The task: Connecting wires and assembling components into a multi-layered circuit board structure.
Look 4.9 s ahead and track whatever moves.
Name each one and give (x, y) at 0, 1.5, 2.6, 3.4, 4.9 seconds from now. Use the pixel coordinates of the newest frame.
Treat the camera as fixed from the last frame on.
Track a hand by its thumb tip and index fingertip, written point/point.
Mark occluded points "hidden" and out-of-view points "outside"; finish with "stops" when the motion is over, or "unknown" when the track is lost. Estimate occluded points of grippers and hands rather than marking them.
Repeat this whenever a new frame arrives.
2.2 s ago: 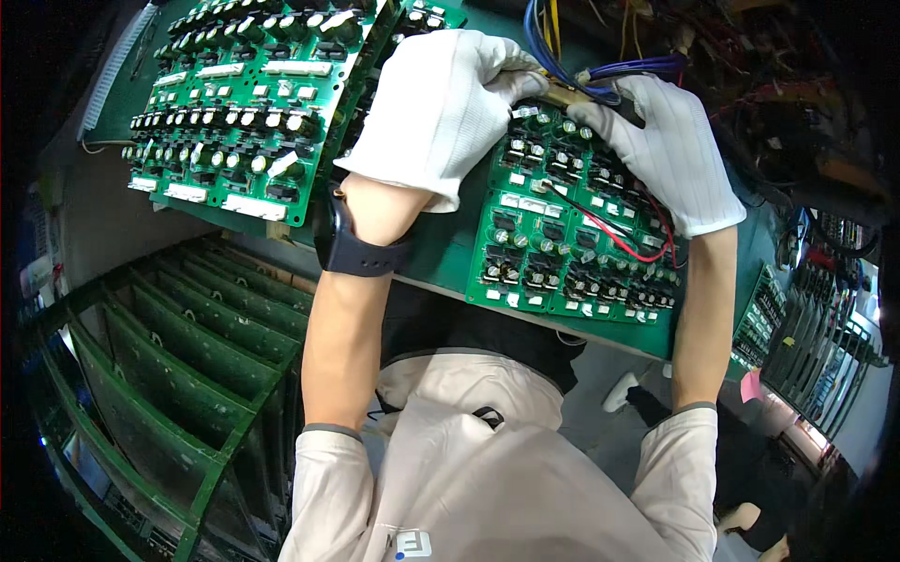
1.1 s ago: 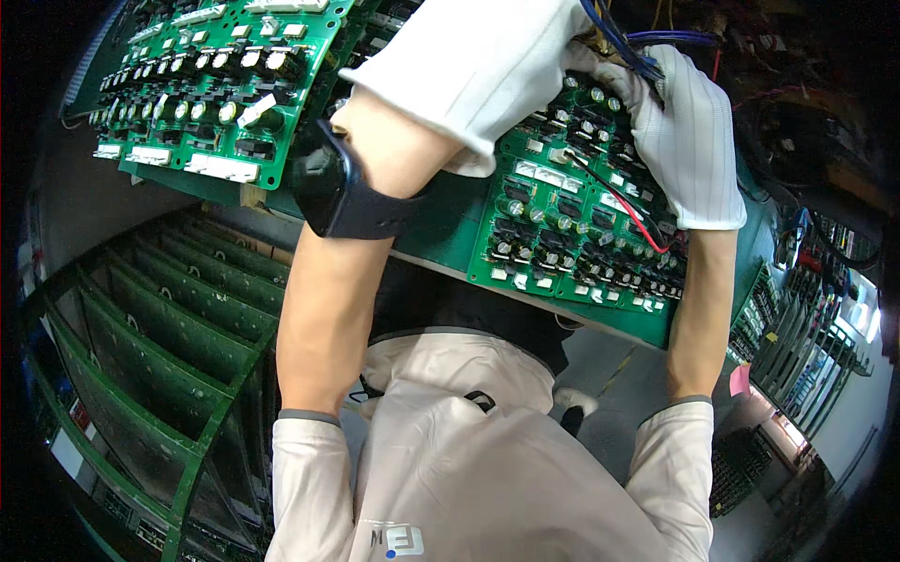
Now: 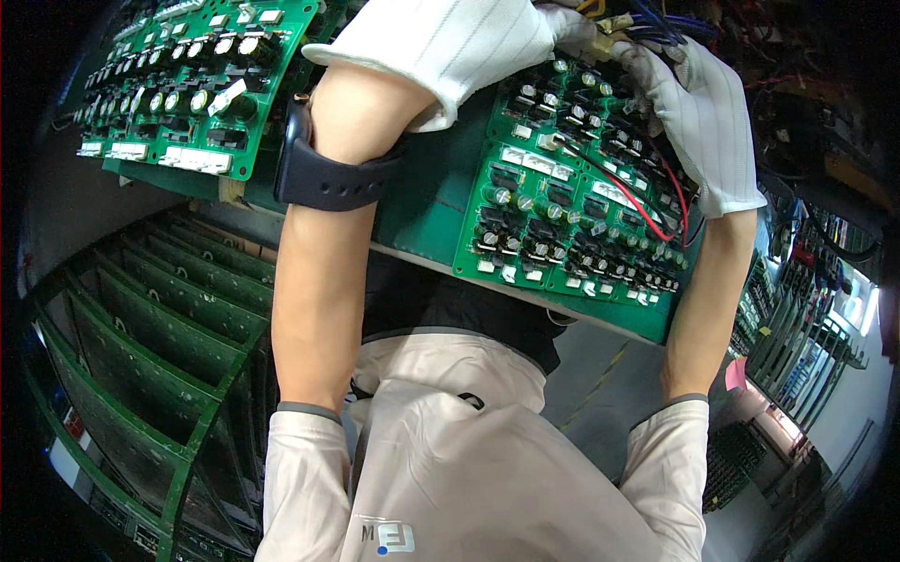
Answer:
blue and yellow wire harness with connectors: (616, 24) (604, 23) (597, 23) outside (540, 27)
left hand: (569, 17)/(537, 10) (576, 15)/(533, 1) (569, 19)/(523, 15) (532, 17)/outside (568, 64)/(534, 34)
right hand: (628, 52)/(635, 43) (613, 48)/(630, 51) (613, 54)/(626, 50) (603, 47)/(617, 58) (753, 124)/(730, 102)

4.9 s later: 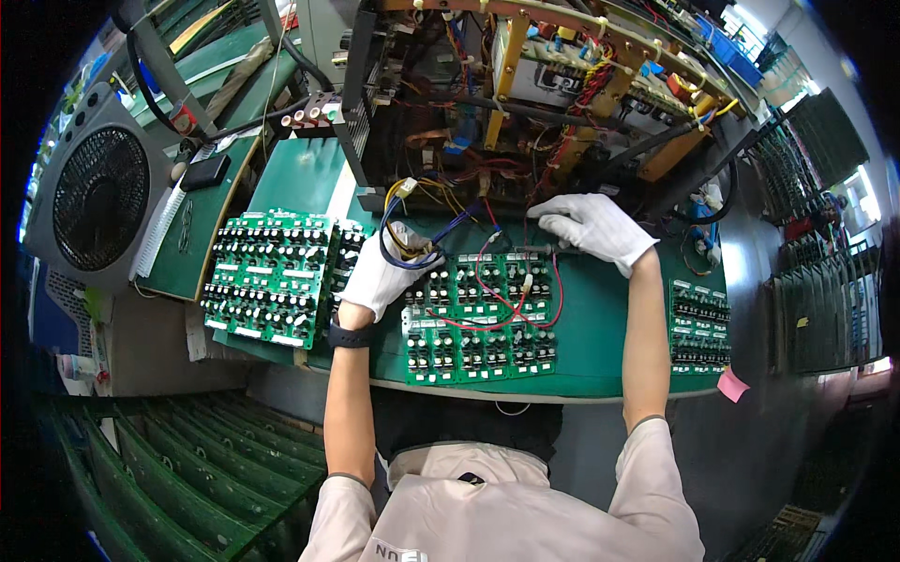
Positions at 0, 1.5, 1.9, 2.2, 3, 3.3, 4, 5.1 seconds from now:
left hand: (439, 260)/(420, 251) (432, 251)/(413, 250) (440, 259)/(422, 260) (437, 256)/(418, 257) (435, 260)/(421, 258) (437, 256)/(422, 255) (429, 254)/(427, 231) (440, 262)/(421, 257)
right hand: (546, 220)/(539, 215) (536, 198)/(525, 192) (474, 208)/(474, 201) (475, 199)/(476, 200) (474, 198)/(484, 166) (471, 191)/(486, 165) (484, 179)/(501, 165) (487, 180)/(502, 168)

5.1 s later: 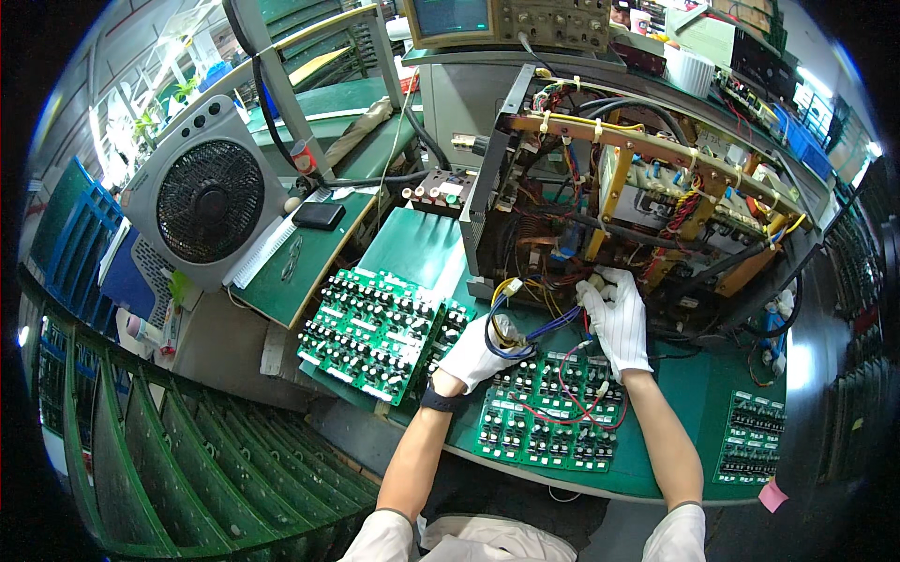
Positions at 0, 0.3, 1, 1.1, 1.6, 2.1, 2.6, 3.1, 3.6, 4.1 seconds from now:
left hand: (530, 353)/(512, 345) (529, 352)/(512, 344) (529, 352)/(514, 343) (529, 352)/(513, 343) (529, 352)/(513, 342) (529, 352)/(512, 344) (527, 351)/(512, 342) (528, 354)/(525, 337) (507, 341)/(511, 328) (513, 341)/(507, 332)
right hand: (584, 287)/(598, 275) (585, 287)/(597, 274) (586, 289)/(594, 271) (585, 290)/(593, 271) (587, 285)/(591, 268) (588, 286)/(591, 272) (589, 287)/(591, 273) (588, 287)/(593, 272) (590, 277)/(598, 266) (547, 351)/(551, 337)

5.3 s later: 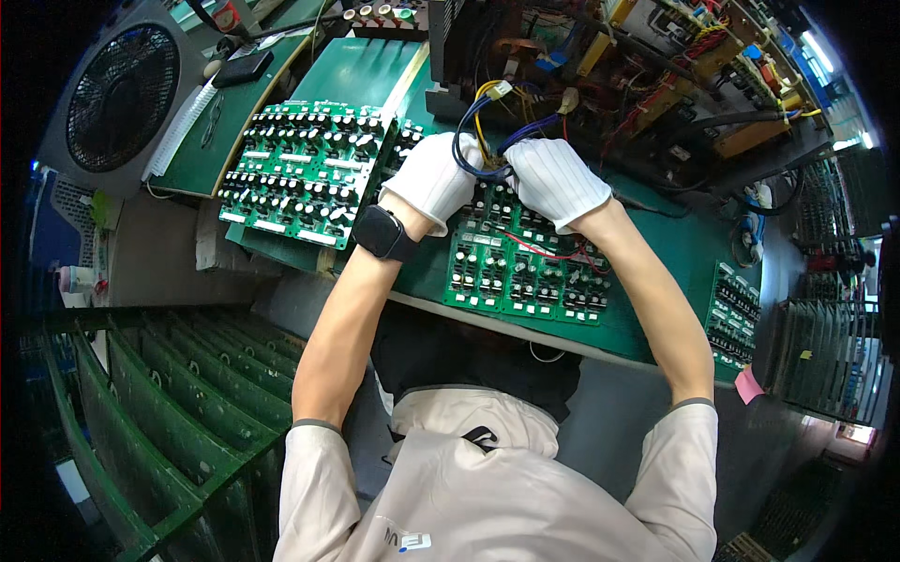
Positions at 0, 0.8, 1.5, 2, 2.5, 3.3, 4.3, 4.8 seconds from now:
blue and yellow wire harness with connectors: (492, 160) (494, 164) (494, 164) (502, 162) (556, 163) (544, 162) stops
left hand: (464, 167)/(472, 161) (473, 173)/(475, 171) (472, 170)/(475, 167) (472, 163)/(484, 150) (530, 165)/(536, 155) (524, 167)/(527, 152) (514, 163)/(530, 161) (534, 178)/(534, 162)
right hand: (511, 177)/(520, 168) (513, 185)/(515, 178) (510, 177)/(514, 172) (522, 173)/(526, 165) (578, 174)/(584, 166) (569, 167)/(576, 160) (577, 170)/(588, 163) (568, 177)/(571, 169)

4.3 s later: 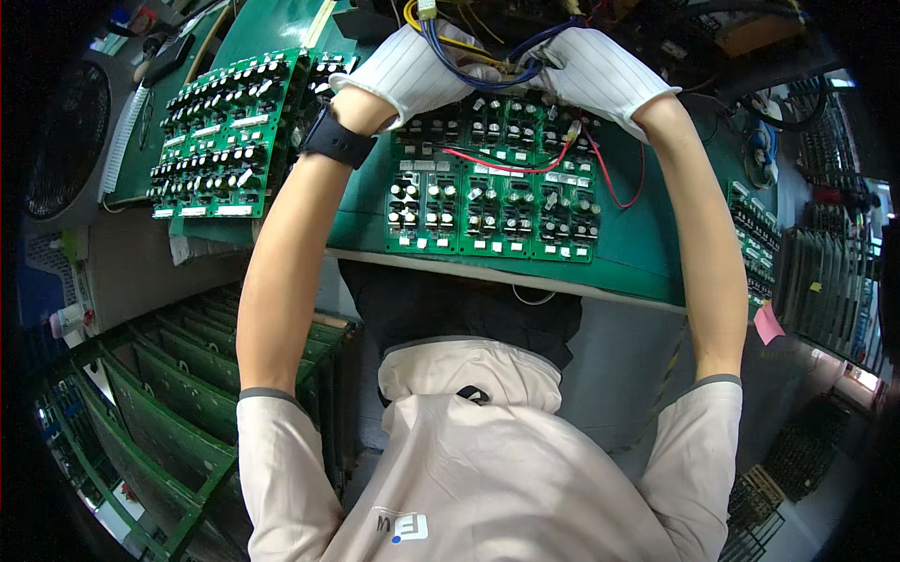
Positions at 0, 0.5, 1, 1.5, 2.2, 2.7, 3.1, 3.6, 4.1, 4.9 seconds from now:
blue and yellow wire harness with connectors: (503, 65) (502, 68) (498, 66) (515, 65) (511, 72) (513, 77) (508, 83) (515, 73) (510, 72) (533, 76)
red and black test lead: (517, 170) (517, 170) (517, 170) (517, 170) (517, 170) (517, 170) (517, 170) (517, 170) (463, 167) (473, 160)
left hand: (464, 73)/(485, 67) (486, 82)/(485, 66) (478, 84)/(480, 75) (470, 85)/(485, 80) (463, 74)/(474, 69) (477, 77)/(474, 67) (487, 84)/(477, 73) (459, 59)/(481, 53) (517, 71)/(498, 63) (507, 90)/(491, 67)
right hand: (542, 69)/(556, 61) (530, 76)/(535, 69) (523, 72)/(517, 61) (528, 66)/(520, 50) (527, 78)/(522, 71) (518, 85)/(520, 84) (509, 94)/(524, 82) (600, 115)/(588, 96) (457, 188)/(449, 139) (455, 162)/(443, 145)

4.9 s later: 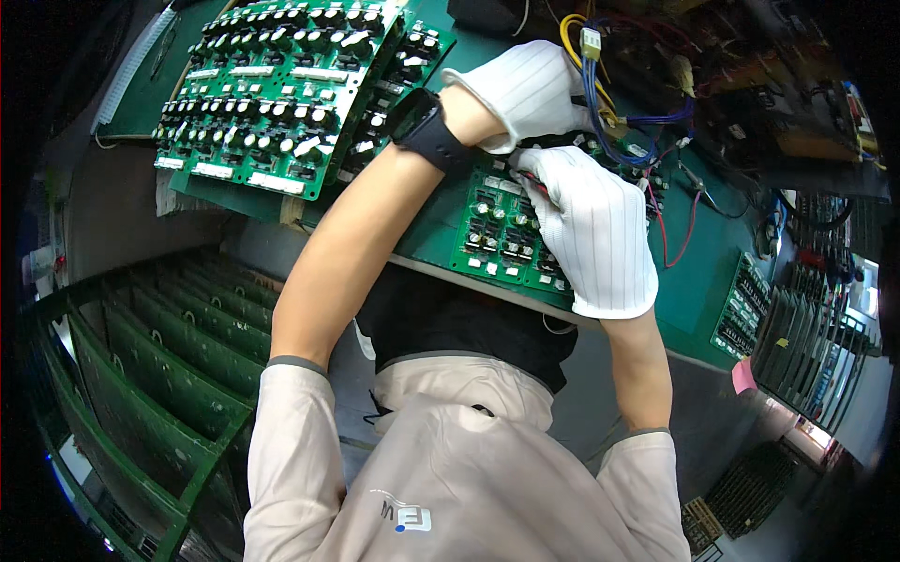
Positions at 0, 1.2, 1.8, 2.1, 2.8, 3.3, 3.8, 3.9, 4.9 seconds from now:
blue and yellow wire harness with connectors: (619, 121) (611, 121) (611, 119) (613, 121) (604, 120) (593, 116) (590, 133) stops
red and black test lead: (540, 185) (636, 200) (623, 213) (619, 223) (604, 218) (588, 247) stops
left hand: (591, 126)/(578, 96) (592, 121)/(571, 95) (592, 108)/(570, 96) (586, 110)/(566, 97) (587, 125)/(568, 103) (577, 121)/(558, 105) (573, 137)/(559, 117) (572, 135)/(559, 114) (572, 140)/(573, 112)
right hand: (537, 188)/(534, 170) (609, 196)/(608, 183) (602, 197)/(608, 182) (595, 203)/(606, 191) (585, 203)/(598, 188) (617, 238)/(649, 181) (674, 91)/(682, 101) (681, 95)/(682, 78) (693, 73)/(685, 57)

